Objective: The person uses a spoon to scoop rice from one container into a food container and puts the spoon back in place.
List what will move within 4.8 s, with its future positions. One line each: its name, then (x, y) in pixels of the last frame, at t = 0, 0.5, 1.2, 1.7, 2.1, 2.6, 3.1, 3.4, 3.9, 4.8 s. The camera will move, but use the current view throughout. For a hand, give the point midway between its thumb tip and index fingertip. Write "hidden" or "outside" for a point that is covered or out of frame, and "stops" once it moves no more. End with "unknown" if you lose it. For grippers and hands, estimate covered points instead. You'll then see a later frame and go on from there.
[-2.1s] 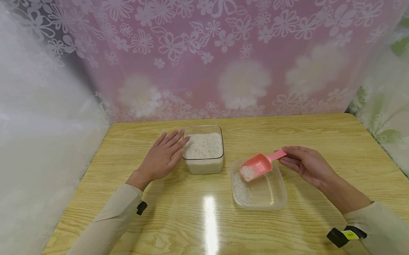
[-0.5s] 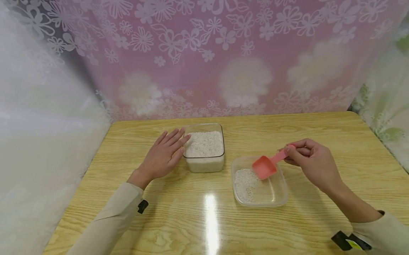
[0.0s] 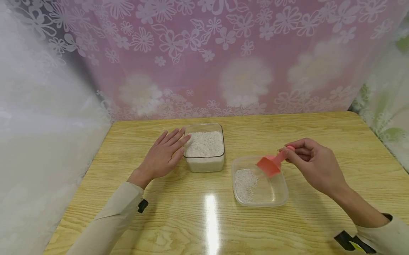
pink plastic scoop: (272, 164) (275, 161) (277, 146) (269, 122) (249, 119) (223, 124) (214, 127) (212, 132) (211, 136) (210, 141)
right hand: (288, 151) (286, 152) (308, 129) (303, 109) (278, 103) (249, 106) (236, 109) (231, 113) (231, 119) (233, 124)

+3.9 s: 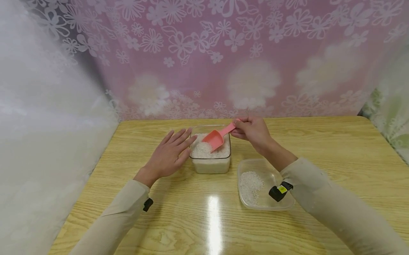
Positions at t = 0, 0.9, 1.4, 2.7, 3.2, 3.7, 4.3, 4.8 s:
pink plastic scoop: (217, 137) (217, 142) (222, 135) (245, 133) (265, 143) (278, 157) (283, 163) (283, 164)
right hand: (238, 121) (240, 126) (248, 122) (273, 121) (293, 131) (308, 145) (313, 151) (315, 151)

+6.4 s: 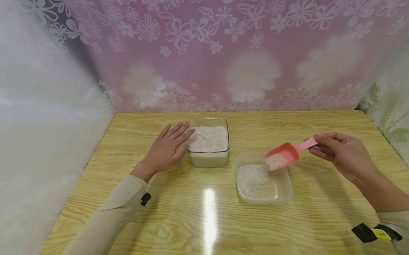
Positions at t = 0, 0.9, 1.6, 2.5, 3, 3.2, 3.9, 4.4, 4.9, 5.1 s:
pink plastic scoop: (287, 154) (291, 153) (291, 152) (276, 124) (245, 121) (239, 122) (220, 136) (216, 139) (211, 139) (211, 139)
right hand: (320, 139) (316, 135) (317, 133) (313, 107) (275, 101) (266, 102) (240, 115) (239, 123) (234, 126) (235, 127)

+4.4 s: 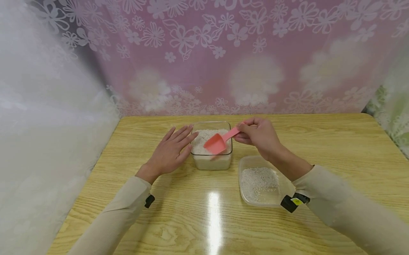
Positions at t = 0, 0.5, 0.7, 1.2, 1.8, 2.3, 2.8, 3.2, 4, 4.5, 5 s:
pink plastic scoop: (219, 142) (214, 142) (214, 142) (220, 139) (228, 133) (245, 133) (267, 146) (279, 163) (278, 180) (279, 182) (282, 182)
right hand: (242, 126) (237, 129) (238, 130) (248, 128) (257, 122) (274, 123) (299, 135) (309, 150) (308, 162) stops

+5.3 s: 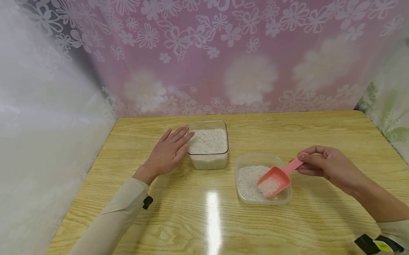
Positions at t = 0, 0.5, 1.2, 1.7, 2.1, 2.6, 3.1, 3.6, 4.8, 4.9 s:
pink plastic scoop: (278, 178) (281, 177) (286, 173) (287, 158) (281, 143) (264, 123) (240, 121) (226, 125) (212, 137) (211, 138)
right hand: (304, 158) (303, 155) (309, 152) (320, 140) (314, 126) (295, 107) (267, 105) (250, 108) (232, 120) (231, 121)

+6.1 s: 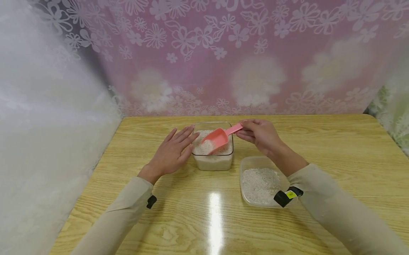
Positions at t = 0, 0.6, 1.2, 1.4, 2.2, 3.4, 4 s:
pink plastic scoop: (218, 138) (224, 132) (232, 128) (237, 129) (269, 134) (295, 168) (296, 172)
right hand: (245, 123) (252, 119) (260, 117) (264, 117) (300, 124) (324, 150) (324, 153)

